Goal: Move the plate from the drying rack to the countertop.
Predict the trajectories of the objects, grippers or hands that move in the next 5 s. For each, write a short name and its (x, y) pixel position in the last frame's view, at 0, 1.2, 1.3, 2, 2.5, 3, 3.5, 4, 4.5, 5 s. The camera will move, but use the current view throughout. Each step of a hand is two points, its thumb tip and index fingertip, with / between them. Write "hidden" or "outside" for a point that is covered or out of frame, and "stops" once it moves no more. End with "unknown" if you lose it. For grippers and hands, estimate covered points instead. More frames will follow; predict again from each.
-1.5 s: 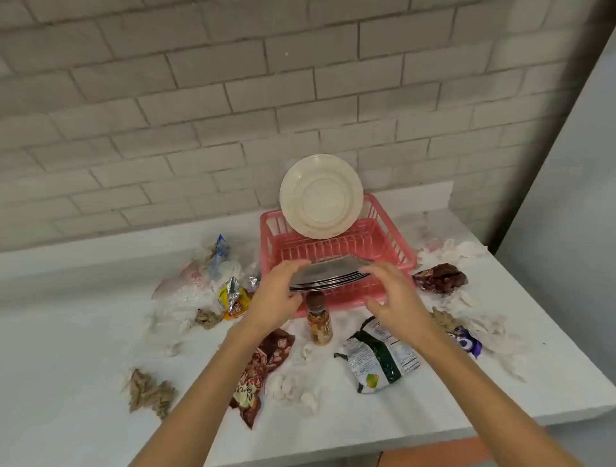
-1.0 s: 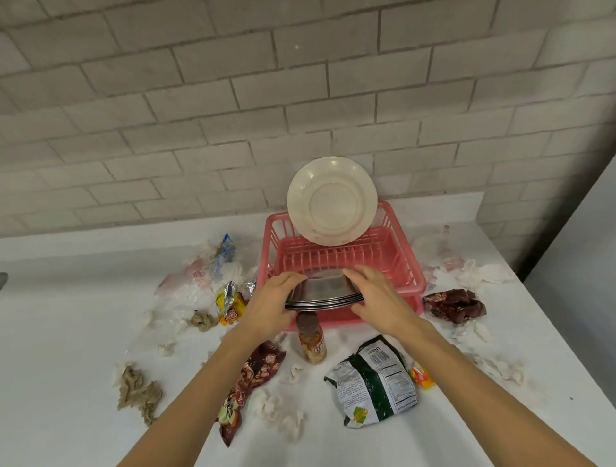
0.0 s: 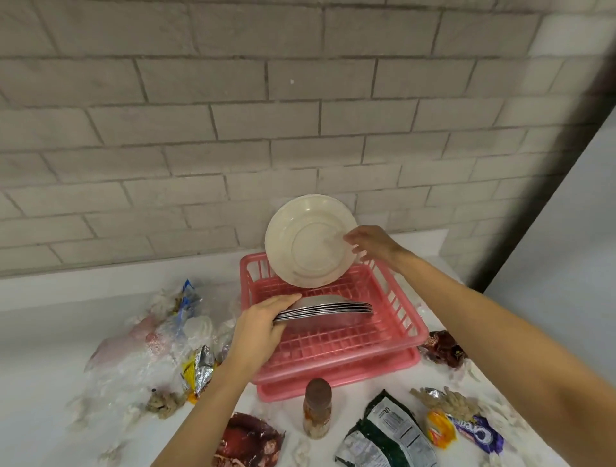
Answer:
white ceramic plate with leaf pattern: hidden hidden hidden (236, 280) (212, 323) (192, 346) (167, 392) outside outside outside
white ceramic plate with leaf pattern: (312, 241) (305, 253) (307, 255) (245, 299) hidden hidden hidden hidden hidden hidden
stack of steel plates: (322, 311) (316, 317) (316, 326) (260, 360) (260, 360) (302, 369) (308, 329) (292, 315) outside outside
left hand: (276, 326)/(299, 293) (277, 337)/(302, 309) (274, 345)/(300, 314) (166, 299)/(210, 296) (177, 359)/(174, 327) (149, 394)/(140, 355) (119, 462)/(107, 411) outside outside outside
right hand: (344, 238)/(346, 240) (318, 231)/(322, 232) (315, 233)/(317, 233) (272, 289)/(268, 286) (284, 364)/(275, 322) (353, 378)/(313, 333) (348, 307)/(326, 286) (325, 254)/(326, 247) (93, 360)/(91, 351) (15, 427)/(27, 417)

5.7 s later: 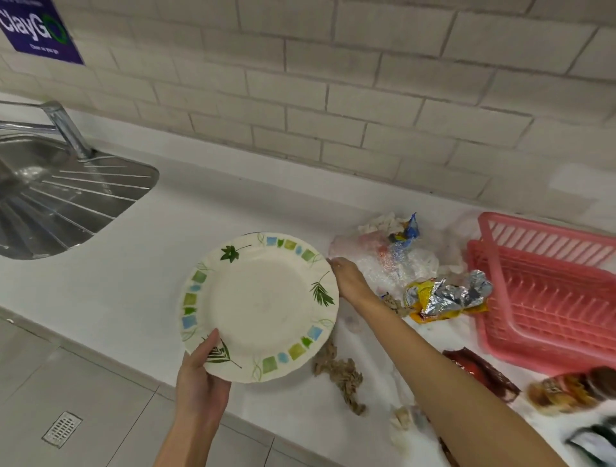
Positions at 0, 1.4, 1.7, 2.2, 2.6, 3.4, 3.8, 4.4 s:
white ceramic plate with leaf pattern: (259, 305) outside outside outside outside outside outside outside
white ceramic plate with leaf pattern: hidden (605, 302) (593, 291) (555, 282) (557, 284) (556, 285) (555, 285) (581, 282)
left hand: (217, 333)/(210, 306) outside/(583, 283) (558, 300)/(546, 266) (532, 294)/(508, 259) (534, 298)/(511, 264) (533, 298)/(510, 264) (531, 297)/(511, 264) (553, 294)/(532, 262)
right hand: (328, 260)/(328, 268) outside outside outside outside outside outside outside

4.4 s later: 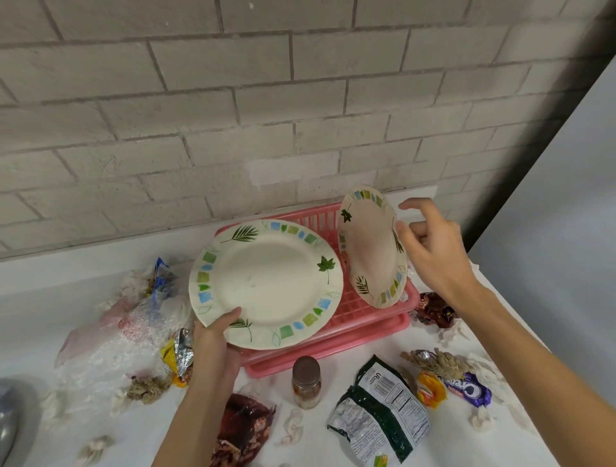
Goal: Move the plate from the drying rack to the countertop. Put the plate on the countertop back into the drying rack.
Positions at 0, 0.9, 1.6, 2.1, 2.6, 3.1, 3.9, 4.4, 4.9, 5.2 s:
white ceramic plate with leaf pattern: (266, 284) (351, 222) (354, 241) (346, 251) stops
left hand: (244, 311)/(227, 283) (260, 294)/(253, 264) (260, 309)/(247, 273) (260, 310)/(253, 280) (252, 312)/(255, 283) (254, 313)/(256, 284) (297, 351)/(311, 343) outside outside outside
right hand: (400, 222)/(399, 209) (390, 206)/(380, 193) (383, 221)/(374, 201) (368, 231)/(367, 221) (370, 232)/(362, 206) (364, 218)/(368, 191) (350, 351)/(346, 357) outside outside outside

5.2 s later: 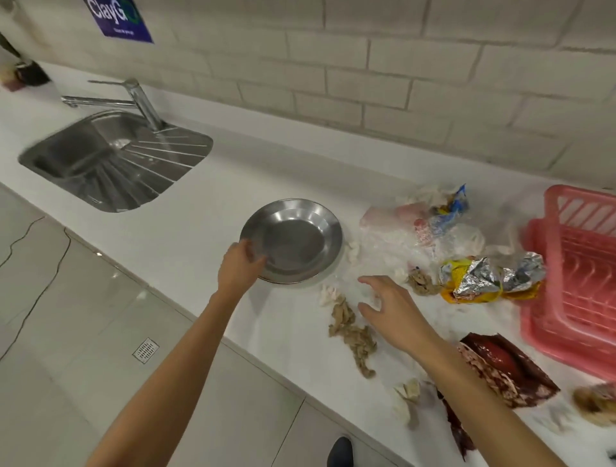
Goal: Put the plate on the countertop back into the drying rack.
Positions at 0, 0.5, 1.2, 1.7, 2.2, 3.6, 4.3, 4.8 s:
round steel plate: (291, 240) (287, 240) (309, 229) (473, 265) outside outside outside outside
left hand: (267, 258)/(255, 248) (252, 246)/(234, 253) (264, 235)/(264, 239) (419, 267)/(414, 247) outside outside (611, 342)/outside (417, 276)/(423, 280)
right hand: (358, 301)/(357, 276) (347, 291)/(345, 268) (367, 264)/(372, 251) (561, 287)/(561, 255) outside outside outside (478, 286)/(474, 288)

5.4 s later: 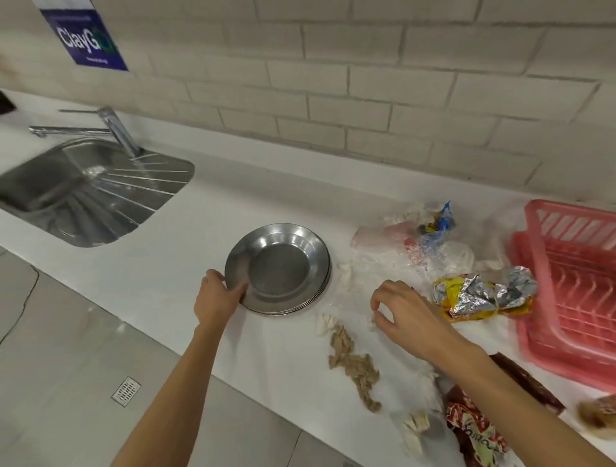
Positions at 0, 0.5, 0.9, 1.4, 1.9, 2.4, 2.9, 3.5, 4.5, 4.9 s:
round steel plate: (277, 268) (270, 269) (303, 251) (435, 275) outside outside outside outside outside outside
left hand: (246, 283)/(222, 281) (230, 274)/(225, 289) (254, 259)/(258, 270) (376, 265)/(382, 270) (557, 304)/(561, 273) (597, 348)/(576, 307) (601, 351)/(573, 301) (602, 351)/(573, 307) (583, 355)/(582, 313) (428, 315)/(445, 314)
right hand: (375, 306)/(371, 307) (381, 309)/(378, 306) (383, 275)/(387, 263) (499, 288)/(491, 277) outside outside outside outside outside (478, 320)/(464, 310)

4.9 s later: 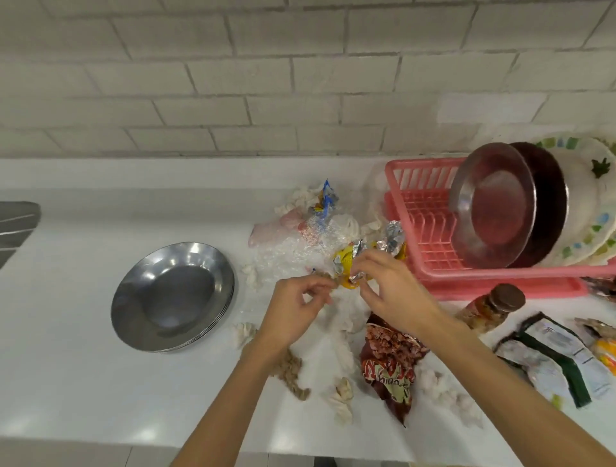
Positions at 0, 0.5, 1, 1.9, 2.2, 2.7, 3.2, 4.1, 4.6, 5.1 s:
round steel plate: (172, 296) (172, 296) (179, 295) (235, 268) (302, 240) (421, 232) (519, 188) (495, 194) (478, 199) (487, 191)
left hand: (325, 292)/(338, 286) (156, 318)/(137, 310) (146, 324)/(131, 352) (187, 291)/(188, 301) (256, 263)/(261, 264) (369, 257)/(370, 236) (439, 265)/(427, 231) (450, 275)/(429, 233) stops
right hand: (365, 282)/(352, 276) (291, 318)/(277, 310) (295, 317)/(281, 309) (311, 291)/(309, 267) (364, 258)/(370, 221) (495, 246)/(493, 220) (611, 196)/(610, 148) (546, 183)/(547, 161) (516, 185)/(521, 168) (525, 174)/(534, 156)

